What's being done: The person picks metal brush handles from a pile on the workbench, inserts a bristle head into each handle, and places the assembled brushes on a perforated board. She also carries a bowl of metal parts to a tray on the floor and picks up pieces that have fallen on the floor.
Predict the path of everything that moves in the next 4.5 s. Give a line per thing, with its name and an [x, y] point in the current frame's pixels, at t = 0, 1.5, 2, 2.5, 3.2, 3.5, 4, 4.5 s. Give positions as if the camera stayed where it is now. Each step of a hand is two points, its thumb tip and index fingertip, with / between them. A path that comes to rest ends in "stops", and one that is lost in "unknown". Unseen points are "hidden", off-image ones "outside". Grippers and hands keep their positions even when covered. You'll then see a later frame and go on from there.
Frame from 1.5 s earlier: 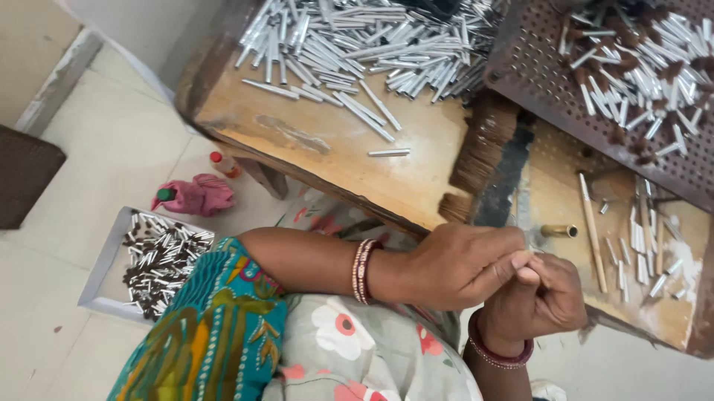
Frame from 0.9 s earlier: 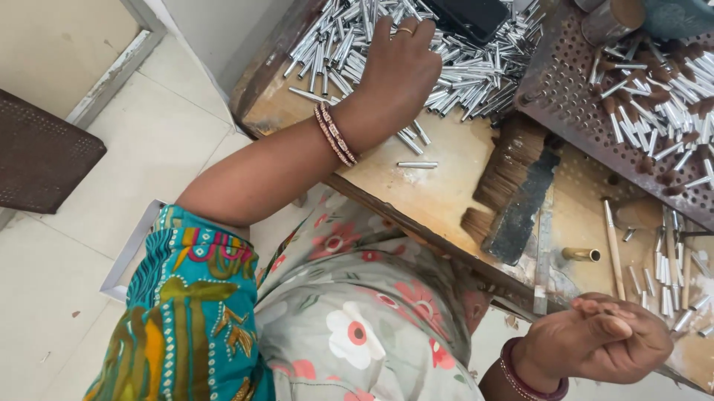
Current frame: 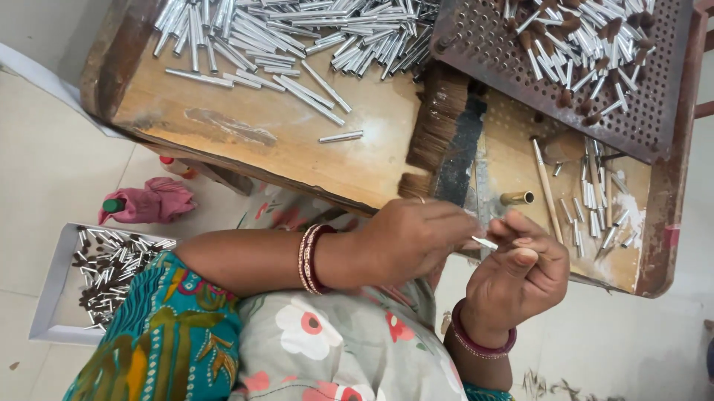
small wooden-handled brush: [548, 192] [548, 192] [548, 192] [493, 233] [521, 217] [514, 188] stops
silver ferrule with brown bristle tip: [483, 242] [478, 245] [463, 223] [453, 171] [455, 188] [476, 237] [469, 250] [478, 246]
left hand: [462, 253]/[469, 241] [472, 253]/[476, 239] [461, 235]/[463, 229] [446, 178]/[451, 177] [458, 203]/[452, 204] [482, 249]/[469, 237] [463, 226]/[464, 224] [460, 202]/[464, 197]
right hand: [526, 255]/[520, 242] [476, 314]/[527, 233] [504, 244]/[507, 228] [502, 251]/[511, 259] [527, 232]/[535, 231] [474, 252]/[480, 242] [462, 262]/[475, 254] [475, 261]/[476, 248]

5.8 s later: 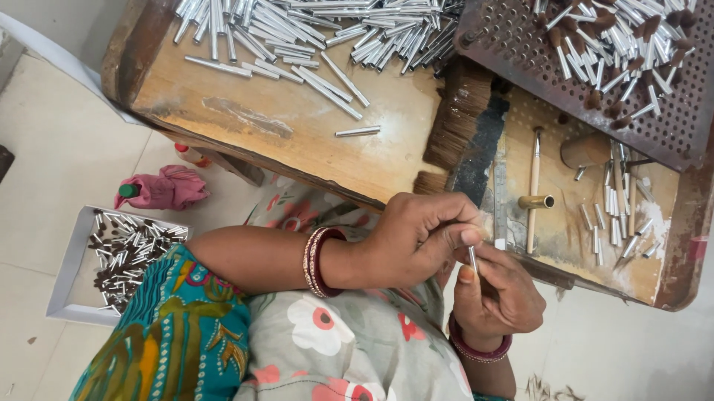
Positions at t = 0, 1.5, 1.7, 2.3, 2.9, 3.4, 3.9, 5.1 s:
silver ferrule with brown bristle tip: [472, 255] [569, 260] [629, 210] [571, 13] [543, 61] hidden hidden hidden
left hand: [474, 231]/[470, 238] [495, 284]/[481, 262] [497, 173]/[487, 158] [452, 30]/outside [450, 39]/outside [448, 34]/outside [459, 22]/outside [459, 45]/[450, 45]
right hand: [463, 258]/[473, 251] [570, 267]/[580, 269] [630, 227]/[649, 229] [592, 13]/[596, 7] [558, 54]/[564, 53] [529, 44]/[562, 47] [584, 71]/[587, 70] [512, 40]/[543, 49]

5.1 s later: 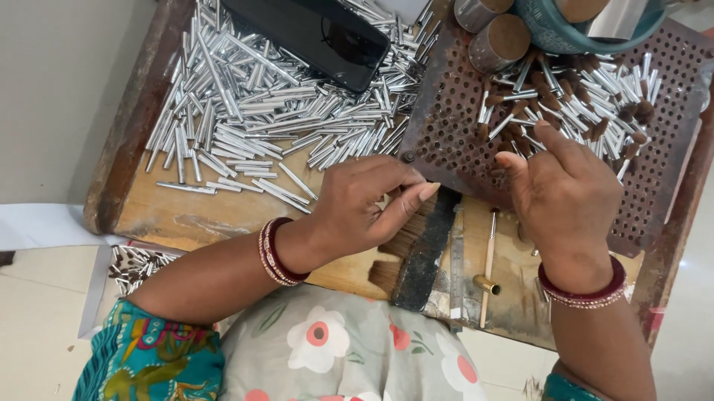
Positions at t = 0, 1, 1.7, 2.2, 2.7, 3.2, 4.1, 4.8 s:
bundle of loose brown bristles: [411, 229] [411, 229] [411, 229] [411, 229] [400, 236] [405, 233] [405, 216] [420, 211]
left hand: [429, 191]/[418, 187] [412, 170]/[408, 165] [413, 172]/[407, 164] [415, 169]/[410, 161] [418, 168]/[411, 160] [419, 166]/[412, 161] [385, 293]/[392, 260] [386, 295]/[391, 272]
right hand: [500, 156]/[537, 169] [400, 260]/[422, 205] [391, 266]/[419, 186] [395, 264]/[408, 175] [401, 265]/[409, 178] [401, 259]/[406, 183] [409, 245]/[404, 192] [415, 242]/[411, 200]

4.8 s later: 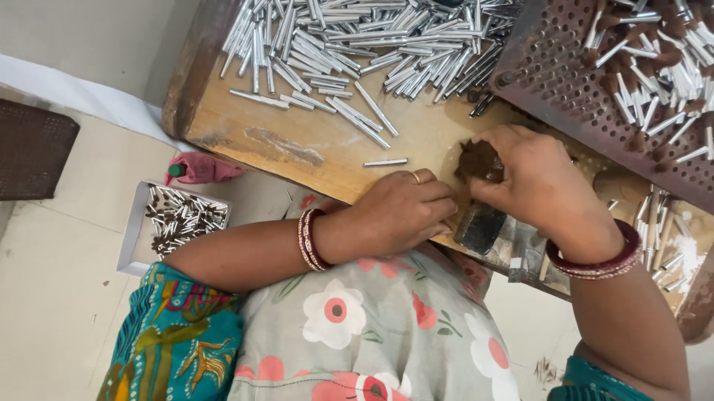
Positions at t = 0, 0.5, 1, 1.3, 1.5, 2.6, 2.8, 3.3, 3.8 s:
bundle of loose brown bristles: [479, 160] outside [706, 259] [686, 253] [684, 262] [696, 249] outside stops
left hand: [439, 235]/[449, 212] [435, 248]/[444, 217] [434, 230]/[438, 204] [439, 219]/[436, 198] [440, 213]/[433, 199] [457, 220]/[461, 201] [521, 168]/[548, 129] [535, 89]/[540, 56] [515, 90]/[519, 60]
right hand: [478, 185]/[483, 140] outside outside outside outside outside outside [665, 136]/[677, 132] [693, 133]/[697, 133]

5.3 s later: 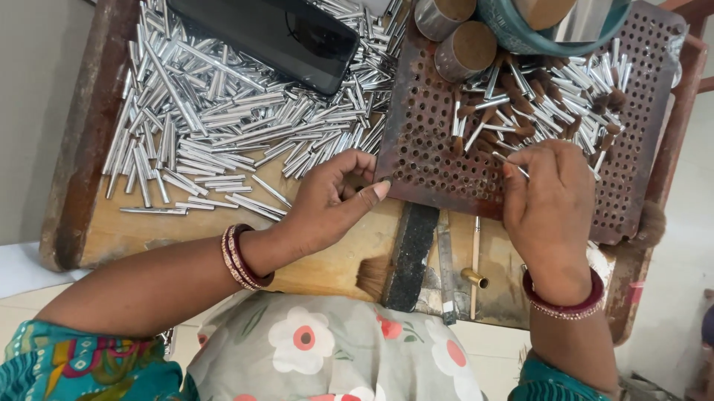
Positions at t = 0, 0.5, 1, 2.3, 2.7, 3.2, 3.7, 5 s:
silver ferrule with brown bristle tip: [511, 164] [512, 194] [499, 190] [491, 182] hidden hidden hidden hidden
right hand: [515, 166]/[522, 160] [528, 193]/[539, 194] [510, 184]/[531, 194] [503, 175]/[527, 182] [486, 167]/[526, 191] [481, 158]/[514, 193] [511, 181]/[507, 169] [493, 160]/[528, 174]

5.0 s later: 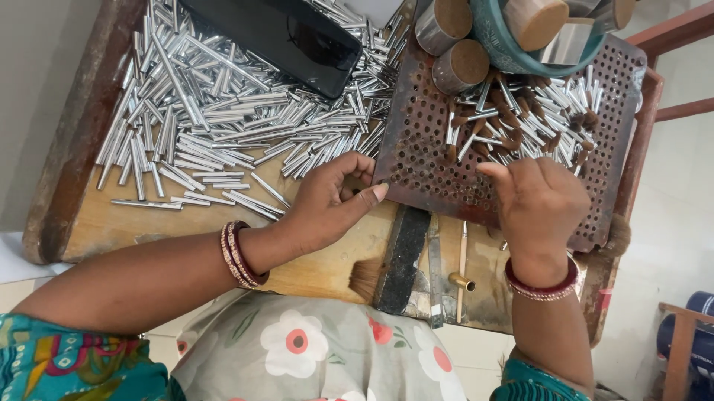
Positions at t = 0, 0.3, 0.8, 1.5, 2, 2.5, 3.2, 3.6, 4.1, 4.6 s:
teal bowl of bristle rolls: [539, 29] [539, 29] [539, 29] [539, 29] [539, 29] [539, 29] [539, 29] [539, 29] [592, 28] [669, 89]
left hand: [383, 193]/[377, 182] [382, 193]/[377, 183] [381, 191]/[376, 179] [385, 191]/[379, 180] [384, 190]/[378, 179] [383, 187]/[378, 176] [387, 187]/[381, 176] [384, 186]/[380, 173] [390, 194]/[374, 193] [487, 116]/[513, 39]
right hand: [482, 163]/[514, 177] [501, 170]/[512, 174] [520, 171]/[524, 172] [478, 152]/[491, 143] [513, 153]/[519, 143] [501, 164]/[510, 158] [485, 149]/[502, 144] [505, 142]/[518, 123] [565, 90]/[618, 58] [621, 112]/[661, 108]

